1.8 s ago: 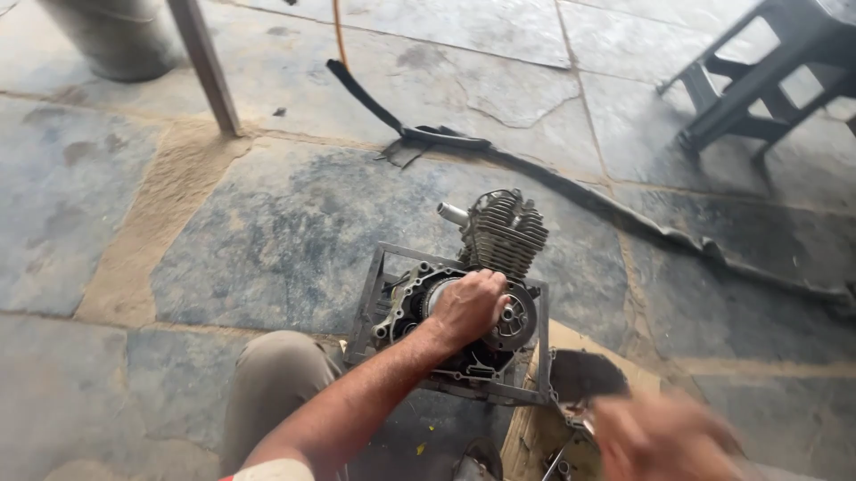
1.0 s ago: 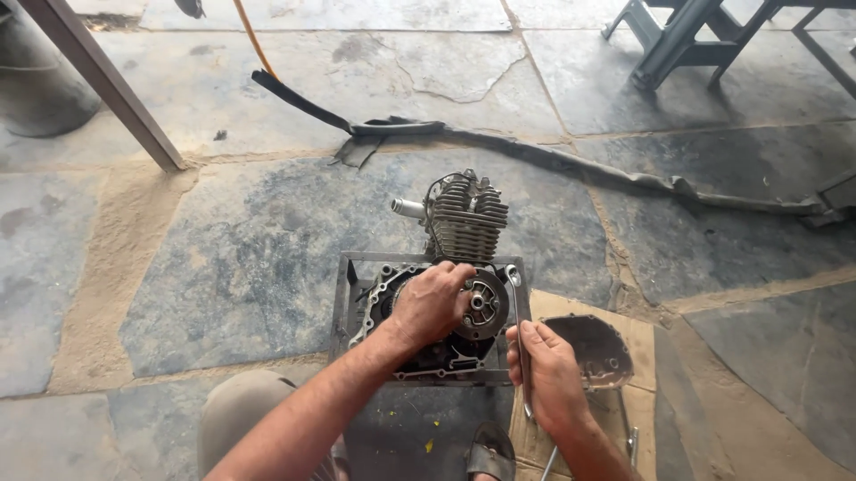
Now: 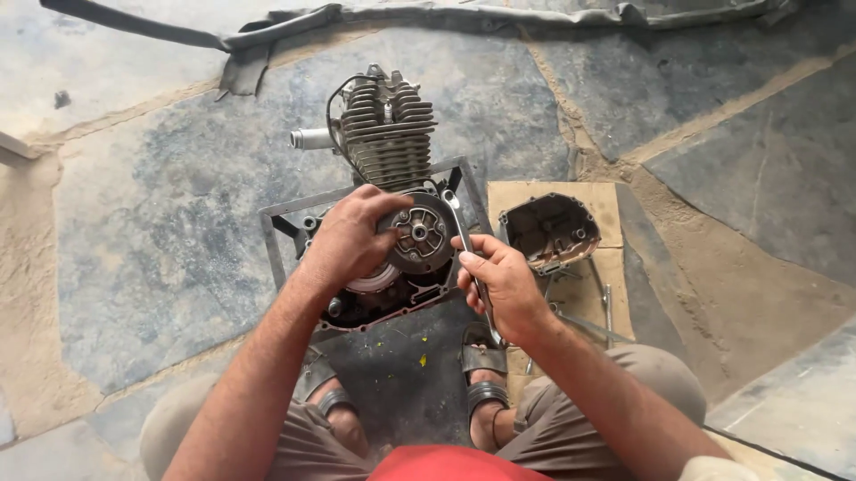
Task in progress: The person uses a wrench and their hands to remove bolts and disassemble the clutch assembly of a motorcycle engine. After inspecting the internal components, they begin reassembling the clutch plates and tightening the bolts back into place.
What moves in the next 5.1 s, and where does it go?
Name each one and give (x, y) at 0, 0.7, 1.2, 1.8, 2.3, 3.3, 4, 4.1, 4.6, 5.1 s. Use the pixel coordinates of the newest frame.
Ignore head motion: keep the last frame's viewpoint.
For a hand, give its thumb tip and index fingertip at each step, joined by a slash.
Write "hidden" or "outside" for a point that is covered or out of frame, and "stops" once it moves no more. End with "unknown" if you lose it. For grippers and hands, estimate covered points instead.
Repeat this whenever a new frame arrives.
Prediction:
left hand: (403, 231)/(403, 207) (408, 219)/(404, 210) (413, 223)/(400, 203) (415, 222)/(405, 198) stops
right hand: (466, 254)/(453, 245) (467, 254)/(449, 251) (474, 252)/(454, 251) (473, 249)/(453, 251) (483, 246)/(459, 247) (481, 245)/(457, 245) (487, 243)/(461, 244) stops

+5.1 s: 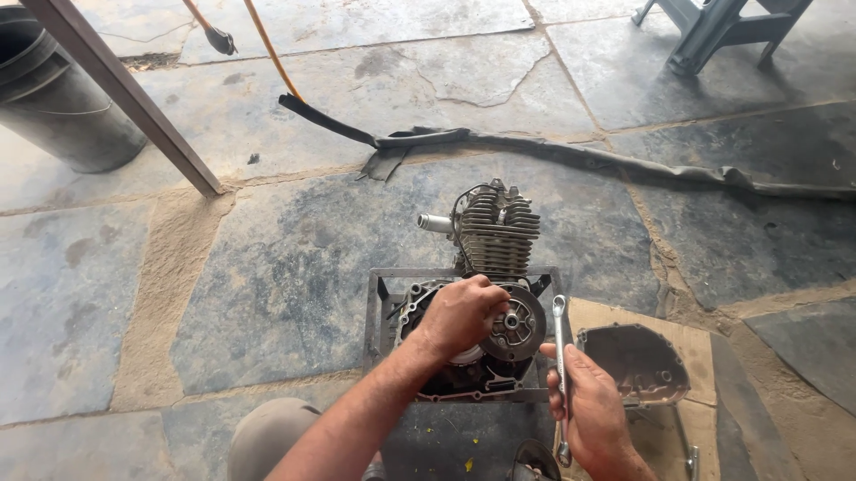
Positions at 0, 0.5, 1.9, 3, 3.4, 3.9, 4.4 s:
left hand: (508, 309)/(509, 298) (510, 308)/(499, 303) (496, 319)/(485, 301) (543, 377)/(523, 374) (540, 374)/(528, 368) (535, 363)/(536, 354) (535, 365)/(536, 359)
right hand: (573, 352)/(545, 350) (571, 350)/(540, 350) (549, 354)/(532, 352) (545, 360)/(533, 354) (546, 359)/(532, 355) (545, 354)/(541, 370) (545, 357)/(540, 368)

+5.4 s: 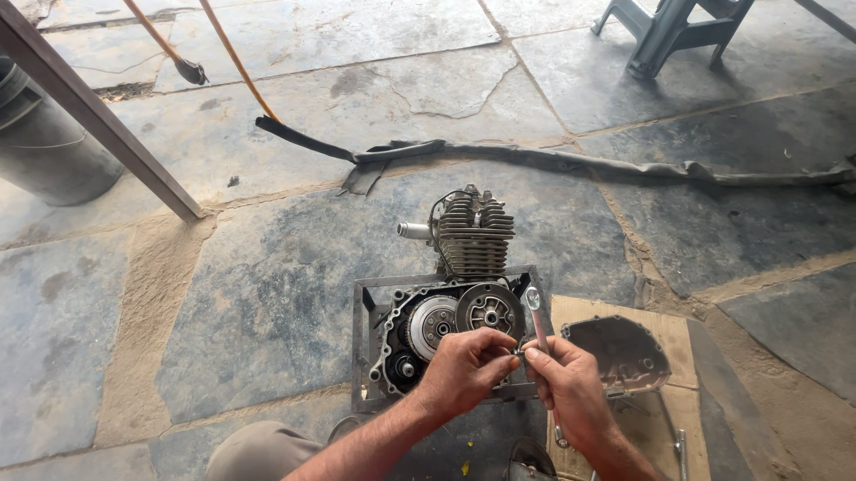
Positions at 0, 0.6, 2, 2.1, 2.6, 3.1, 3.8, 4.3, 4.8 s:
silver ring wrench: (546, 358) (541, 355) (480, 345) (456, 324) (282, 275) (289, 296) (291, 297) (295, 296) (298, 292)
left hand: (515, 361)/(513, 351) (512, 360)/(511, 360) (469, 286)/(481, 296) (421, 251)/(435, 258) (211, 264)/(220, 259) (222, 286)/(228, 290) (225, 281)/(228, 281) (225, 272)/(230, 271) (226, 267)/(235, 267)
right hand: (532, 352)/(524, 355) (528, 352)/(525, 369) (488, 349)/(484, 346) (476, 354)/(479, 344) outside outside (230, 476)/(285, 475) outside (231, 471)/(279, 462)

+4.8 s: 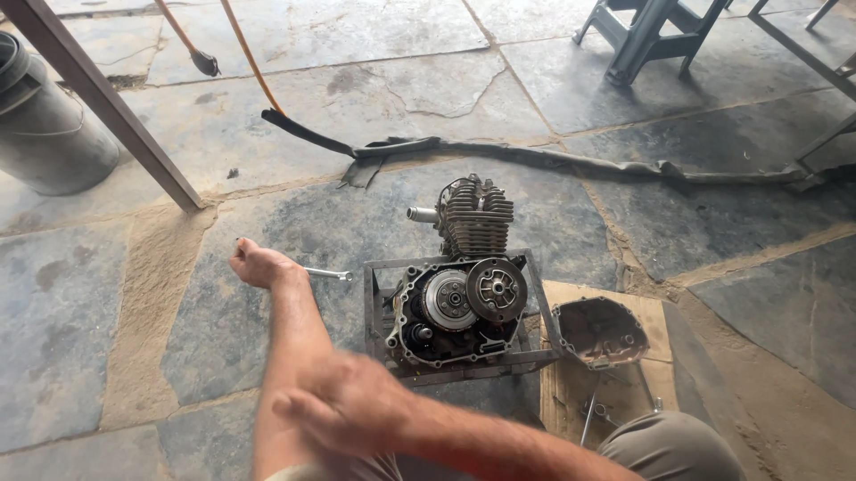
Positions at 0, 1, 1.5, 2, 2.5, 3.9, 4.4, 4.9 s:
silver ring wrench: (308, 271) (450, 265) (525, 308) (649, 347) (625, 343) (579, 413) (751, 340) (597, 313)
left hand: (240, 244)/(247, 245) (402, 213)/(415, 216) (508, 289)/(517, 287) (579, 347)/(571, 362) (588, 354)/(584, 369) (531, 308)/(512, 316) (469, 282)/(463, 274) (465, 313)/(455, 294)
right hand: (280, 404)/(313, 407) (485, 329)/(493, 311) (541, 342)/(531, 341) (624, 357)/(623, 352) (597, 359)/(591, 353) (556, 410)/(562, 403) (763, 328)/(736, 327) (599, 288)/(585, 294)

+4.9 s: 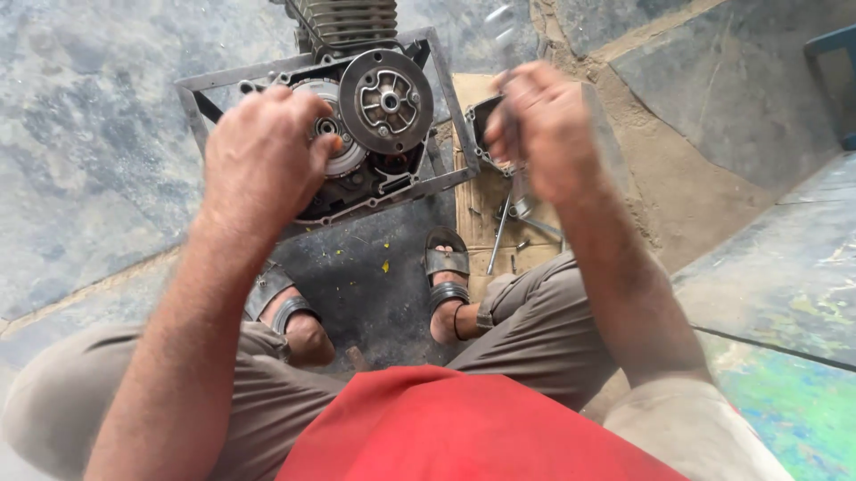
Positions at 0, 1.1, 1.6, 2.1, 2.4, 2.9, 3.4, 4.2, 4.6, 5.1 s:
silver ring wrench: (511, 120) (462, 106) (476, 94) (471, 104) stops
left hand: (337, 148)/(317, 122) (359, 152)/(347, 114) (359, 130)/(361, 124) (350, 139)/(363, 134) (354, 139)/(364, 127) (354, 140)/(364, 131) (373, 146)/(367, 132) (365, 144)/(365, 136) (372, 143)/(362, 136) (383, 146)/(360, 134)
right hand: (514, 83)/(497, 95) (412, 130)/(427, 118) (464, 93)/(466, 95) (464, 107)/(463, 112) (461, 109)/(459, 117) (465, 106)/(463, 115) stops

